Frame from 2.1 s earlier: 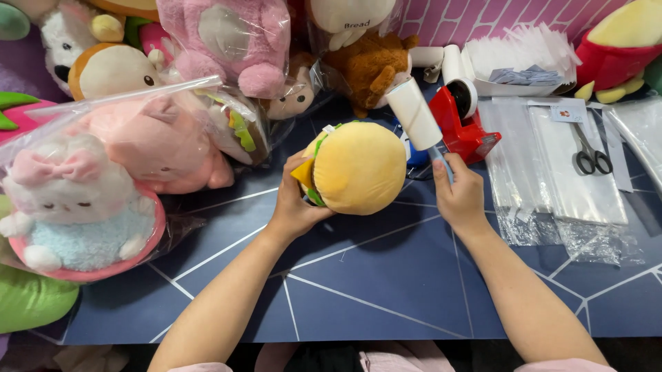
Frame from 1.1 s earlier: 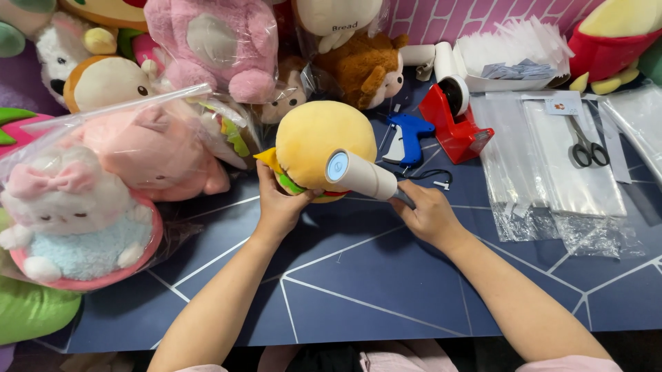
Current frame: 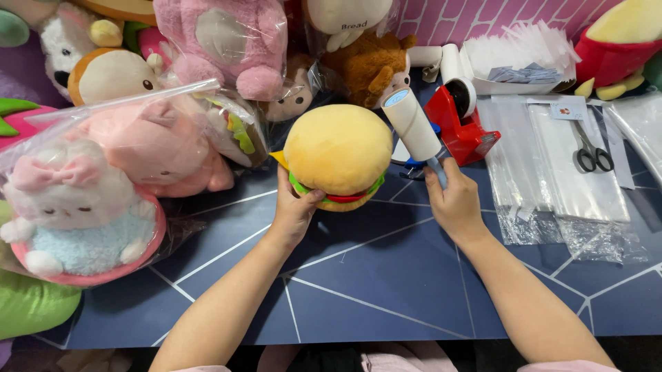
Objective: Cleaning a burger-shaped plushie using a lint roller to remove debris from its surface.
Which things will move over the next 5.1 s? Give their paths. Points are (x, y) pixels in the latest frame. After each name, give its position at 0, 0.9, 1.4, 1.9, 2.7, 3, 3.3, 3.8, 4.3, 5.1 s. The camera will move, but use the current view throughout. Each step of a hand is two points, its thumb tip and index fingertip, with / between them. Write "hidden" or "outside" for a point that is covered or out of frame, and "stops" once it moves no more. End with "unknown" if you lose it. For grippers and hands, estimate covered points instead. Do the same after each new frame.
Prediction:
burger-shaped plushie: (336, 157) (332, 150) (344, 152) (356, 168) (339, 153) (333, 151) (347, 161) (345, 164) (339, 167) (327, 159)
white lint roller with blue handle: (415, 128) (395, 146) (369, 180) (411, 131) (413, 132) (382, 167) (404, 136) (397, 181) (398, 158) (361, 168)
left hand: (327, 187)/(296, 150) (328, 190)/(295, 165) (335, 192)/(310, 163) (339, 201)/(317, 160) (326, 189)/(299, 156) (325, 183)/(294, 157) (330, 195)/(306, 157) (317, 186)/(311, 150) (306, 181)/(305, 147) (315, 180)/(286, 155)
right hand: (429, 169)/(435, 173) (425, 175)/(421, 176) (402, 193)/(405, 188) (438, 161)/(438, 169) (438, 163)/(435, 172) (405, 185)/(409, 181) (426, 165)/(428, 172) (415, 191)/(412, 192) (418, 184)/(416, 187) (403, 196)/(397, 185)

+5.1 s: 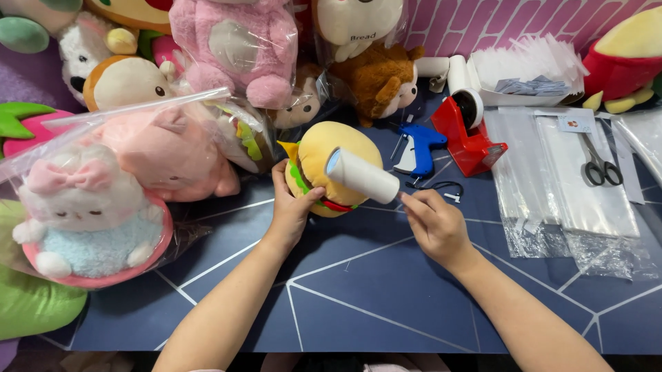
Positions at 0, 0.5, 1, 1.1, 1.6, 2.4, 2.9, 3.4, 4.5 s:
burger-shaped plushie: (332, 168) (334, 171) (347, 177) (337, 173) (336, 180) (328, 177) (338, 183) (339, 178) (339, 195)
white lint roller with blue handle: (366, 178) (377, 176) (401, 142) (397, 155) (395, 147) (384, 189) (382, 156) (359, 205) (391, 156)
left hand: (320, 189)/(292, 163) (342, 204)/(295, 155) (353, 217)/(322, 176) (348, 210)/(315, 171) (346, 209)/(310, 181) (298, 174)/(284, 167) (299, 174)/(303, 157) (289, 168)/(299, 160) (293, 172)/(307, 172)
right hand: (407, 207)/(402, 196) (412, 210)/(408, 198) (433, 181)/(428, 168) (432, 192)/(428, 177) (423, 181)/(422, 170) (408, 210)/(408, 202) (405, 192)/(408, 198) (389, 215)/(398, 214) (418, 191)/(418, 188)

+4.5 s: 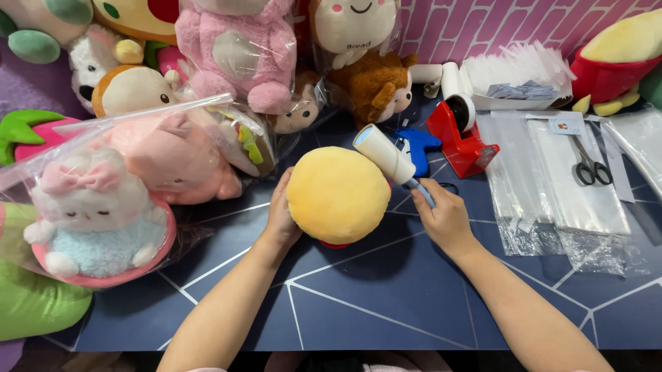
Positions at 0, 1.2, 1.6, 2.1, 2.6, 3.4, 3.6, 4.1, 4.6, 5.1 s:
burger-shaped plushie: (338, 196) (322, 176) (331, 188) (325, 175) (329, 178) (340, 178) (346, 178) (335, 169) stops
white lint roller with blue handle: (388, 157) (370, 190) (385, 154) (356, 205) (372, 177) (372, 159) (390, 146) (355, 181) (361, 180) (375, 174)
left hand: (293, 175)/(306, 174) (277, 175)/(285, 179) (287, 179)/(295, 185) (275, 174)/(282, 171) (283, 172)/(290, 163) (326, 195)/(308, 154) (346, 218)/(314, 155) (338, 193)/(297, 149) (335, 191)/(296, 149) (343, 201)/(295, 153)
right hand: (414, 190)/(414, 188) (394, 211)/(396, 202) (411, 187)/(409, 186) (388, 217)/(382, 206) (400, 201)/(399, 189) (404, 201)/(398, 186) (417, 186)/(414, 172) (394, 212)/(388, 198) (399, 215)/(393, 199) (409, 212)/(408, 197)

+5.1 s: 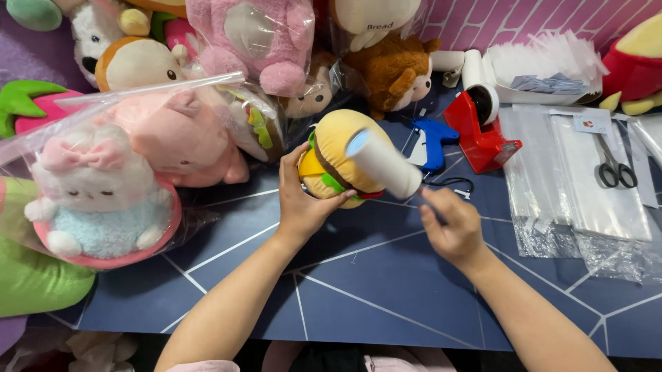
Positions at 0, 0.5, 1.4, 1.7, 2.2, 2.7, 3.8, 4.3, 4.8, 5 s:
white lint roller with blue handle: (387, 165) (376, 173) (399, 142) (392, 162) (412, 141) (435, 126) (401, 161) (443, 130) (390, 156) (399, 146)
left hand: (353, 193)/(305, 140) (358, 198)/(318, 153) (348, 194)/(311, 155) (344, 189)/(307, 155) (339, 180)/(301, 156) (336, 179)/(299, 154) (307, 169)/(312, 143) (285, 156)/(310, 143) (317, 171)/(300, 145) (320, 176)/(303, 146)
right hand: (420, 207)/(420, 191) (412, 213)/(409, 197) (425, 186)/(424, 171) (424, 197)/(424, 189) (434, 183)/(437, 179) (450, 170)/(446, 176) (416, 193)/(408, 187) (450, 175)/(446, 173) (411, 194)/(409, 185) (418, 188)/(416, 180)

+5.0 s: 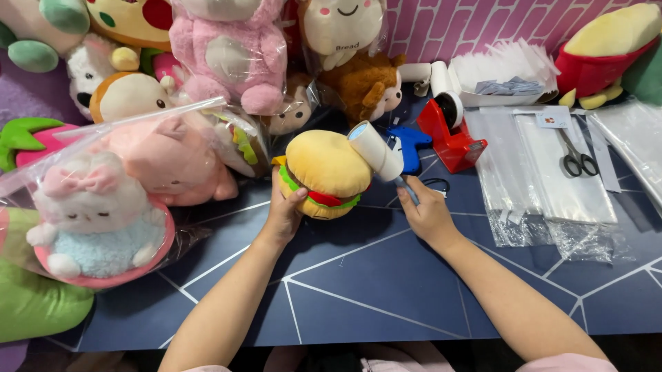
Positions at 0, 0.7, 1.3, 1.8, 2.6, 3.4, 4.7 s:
burger-shaped plushie: (326, 174) (319, 170) (318, 170) (320, 168) (339, 179) (333, 178) (327, 178)
white lint roller with blue handle: (379, 153) (366, 167) (363, 168) (383, 149) (391, 137) (383, 141) (375, 161)
left hand: (306, 186)/(289, 160) (325, 189)/(288, 165) (329, 187)/(290, 162) (321, 185)/(283, 162) (314, 193)/(300, 164) (299, 178)/(299, 162) (286, 177)/(290, 155)
right hand: (400, 191)/(398, 184) (395, 200)/(395, 187) (394, 199)/(391, 188) (404, 191)/(405, 180) (411, 181)/(412, 168) (405, 185)/(406, 171) (401, 199)/(403, 187)

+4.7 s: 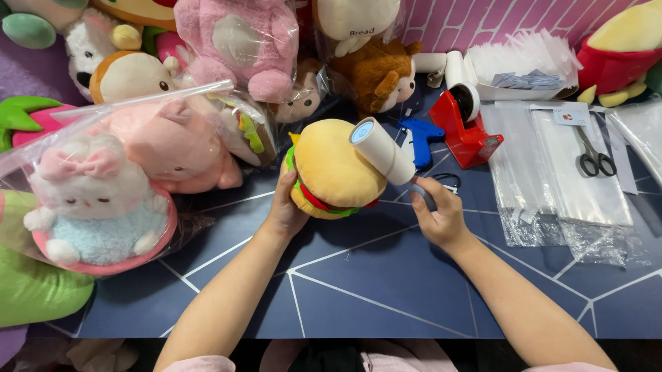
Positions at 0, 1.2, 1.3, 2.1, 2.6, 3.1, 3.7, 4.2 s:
burger-shaped plushie: (335, 168) (323, 166) (322, 166) (330, 175) (339, 181) (323, 164) (329, 164) (330, 166)
white lint roller with blue handle: (385, 153) (387, 164) (375, 163) (398, 130) (392, 134) (365, 160) (375, 146) (372, 164)
left hand: (294, 166)/(298, 143) (275, 160)/(304, 151) (274, 160)/(303, 152) (280, 165)/(311, 156) (291, 183)/(300, 146) (324, 175)/(283, 141) (314, 172)/(292, 143) (333, 187)/(291, 139)
right hand: (410, 193)/(413, 180) (411, 202)/(416, 191) (401, 200)/(404, 192) (419, 178)/(421, 164) (416, 174)/(414, 162) (399, 194)/(394, 183) (404, 188)/(402, 175) (399, 200)/(398, 185)

